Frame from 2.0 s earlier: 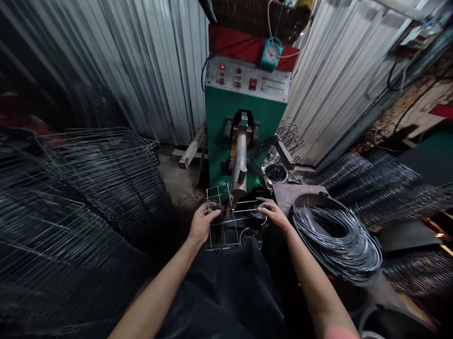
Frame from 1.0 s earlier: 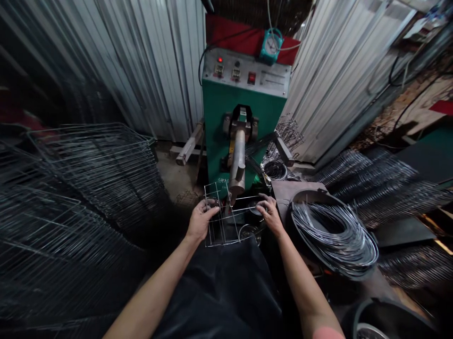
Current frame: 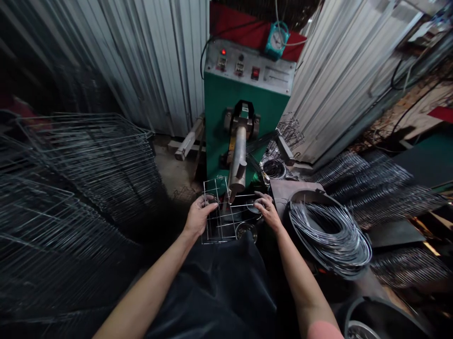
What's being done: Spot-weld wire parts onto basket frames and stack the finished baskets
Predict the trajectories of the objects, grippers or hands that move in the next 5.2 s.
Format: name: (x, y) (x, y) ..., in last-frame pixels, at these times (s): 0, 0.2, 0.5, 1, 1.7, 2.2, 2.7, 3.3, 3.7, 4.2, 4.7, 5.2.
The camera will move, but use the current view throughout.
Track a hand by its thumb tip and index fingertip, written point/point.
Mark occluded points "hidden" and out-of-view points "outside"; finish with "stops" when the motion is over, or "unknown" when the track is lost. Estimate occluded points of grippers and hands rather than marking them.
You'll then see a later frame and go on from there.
wire basket frame with arched handle: (223, 212) (223, 210) (223, 211) (222, 211) (191, 286) (216, 272) (215, 251) (220, 239) (221, 225) (222, 220) stops
left hand: (218, 204)/(213, 199) (218, 202)/(213, 197) (218, 200)/(214, 194) (218, 200)/(215, 193) (144, 256)/(153, 251) (169, 264)/(191, 268) (214, 255)/(206, 241) (218, 235)/(211, 216) (217, 220)/(210, 201) (218, 214)/(210, 197) stops
right hand: (255, 204)/(255, 207) (255, 202)/(254, 205) (254, 201)/(254, 203) (255, 201)/(255, 204) (275, 267)/(275, 240) (247, 319)/(240, 310) (234, 266)/(229, 265) (245, 221)/(243, 221) (239, 208)/(241, 210) (236, 203)/(238, 205) stops

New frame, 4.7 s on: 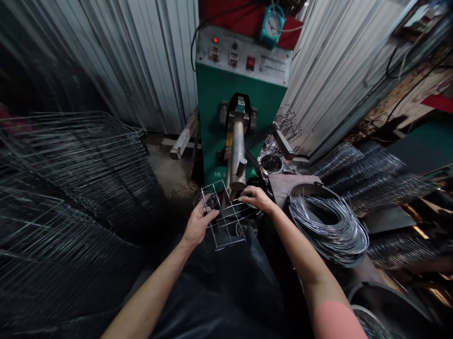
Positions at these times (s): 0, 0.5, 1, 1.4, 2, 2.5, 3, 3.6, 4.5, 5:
wire basket frame with arched handle: (224, 217) (224, 218) (225, 220) (224, 217) (221, 209) (221, 209) (221, 215) (196, 297) (219, 319) (225, 293)
left hand: (219, 210)/(212, 194) (218, 209)/(212, 196) (221, 211)/(215, 202) (221, 212)/(211, 207) (217, 204)/(208, 200) (217, 201)/(208, 198) (214, 212)/(205, 209) (130, 276)/(149, 254) (218, 235)/(225, 214) (224, 215)/(231, 209)
right hand: (237, 199)/(239, 200) (237, 198)/(239, 199) (237, 207)/(241, 205) (240, 207)/(246, 207) (237, 200)/(242, 199) (236, 197)/(241, 196) (235, 208)/(240, 207) (316, 252)/(302, 230) (246, 218)/(241, 212) (244, 213)/(240, 209)

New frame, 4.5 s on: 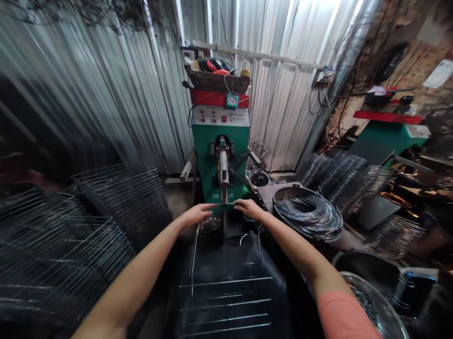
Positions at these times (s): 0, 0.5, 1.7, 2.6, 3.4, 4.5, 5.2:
wire basket frame with arched handle: (225, 278) (229, 266) (230, 265) (230, 268) (223, 265) (224, 269) (222, 259)
left hand: (216, 215)/(220, 206) (220, 210)/(224, 206) (216, 205)/(219, 206) (216, 204)/(218, 206) (214, 205)/(215, 207) (210, 205)/(211, 206) (201, 211)/(200, 212)
right hand: (235, 207)/(232, 205) (235, 209)/(233, 209) (230, 204)/(230, 206) (275, 235)/(269, 246) (267, 281)/(261, 277) (267, 287)/(257, 277) (262, 292)/(255, 277)

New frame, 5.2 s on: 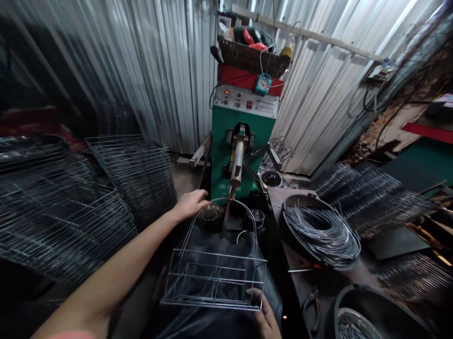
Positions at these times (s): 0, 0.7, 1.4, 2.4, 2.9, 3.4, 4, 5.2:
wire basket frame with arched handle: (216, 266) (212, 285) (203, 265) (209, 253) (211, 246) (207, 248) (207, 243) (208, 228)
left hand: (204, 205)/(203, 206) (168, 303)/(167, 304) (194, 285)/(181, 280) unknown
right hand: (254, 318)/(248, 295) (238, 328)/(229, 325) (260, 279)/(258, 275) outside outside unknown

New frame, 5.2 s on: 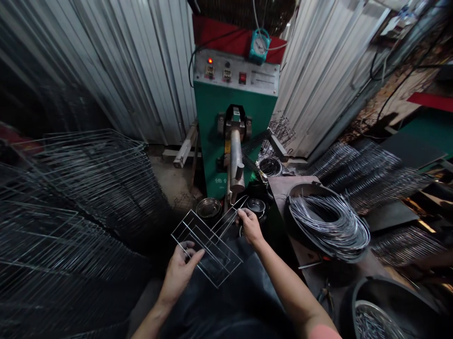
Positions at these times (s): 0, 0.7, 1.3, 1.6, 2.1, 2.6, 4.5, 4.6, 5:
wire basket frame with arched handle: (209, 245) (209, 241) (206, 246) (207, 243) (207, 269) (207, 294) (193, 275) (200, 276) (197, 290)
left hand: (203, 249)/(194, 244) (204, 242)/(195, 239) (203, 244)/(193, 240) (202, 241)/(192, 237) (186, 275)/(180, 265) (186, 301)/(205, 292) (184, 283)/(174, 275) (189, 286)/(178, 278) (184, 308)/(174, 298)
right hand: (238, 209)/(238, 217) (241, 223)/(238, 227) (237, 251)/(233, 256) (238, 248)/(233, 255) (238, 311)/(231, 294) (263, 328)/(259, 305) unknown

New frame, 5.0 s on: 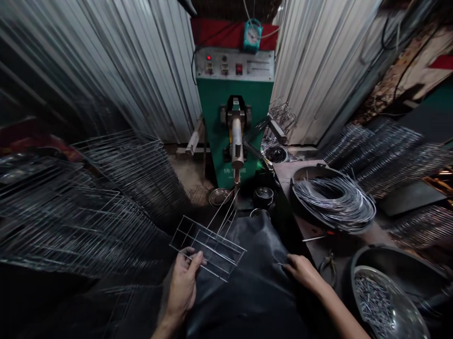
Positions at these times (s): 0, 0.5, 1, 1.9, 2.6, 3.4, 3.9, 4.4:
wire basket frame with arched handle: (210, 245) (220, 232) (216, 235) (217, 236) (216, 219) (217, 211) (216, 211) (216, 216)
left hand: (201, 253)/(194, 250) (213, 247)/(204, 247) (207, 247)/(198, 248) (238, 219)/(232, 215) (237, 202)/(232, 202) (237, 194)/(233, 192) (237, 193)/(234, 189) (237, 199)/(234, 198)
right hand: (282, 262)/(284, 266) (251, 208)/(252, 217) (242, 207)/(245, 217) (242, 209)/(244, 219) (243, 194)/(244, 202) (243, 186)/(242, 194) (243, 186)/(242, 192) (244, 192)/(242, 199)

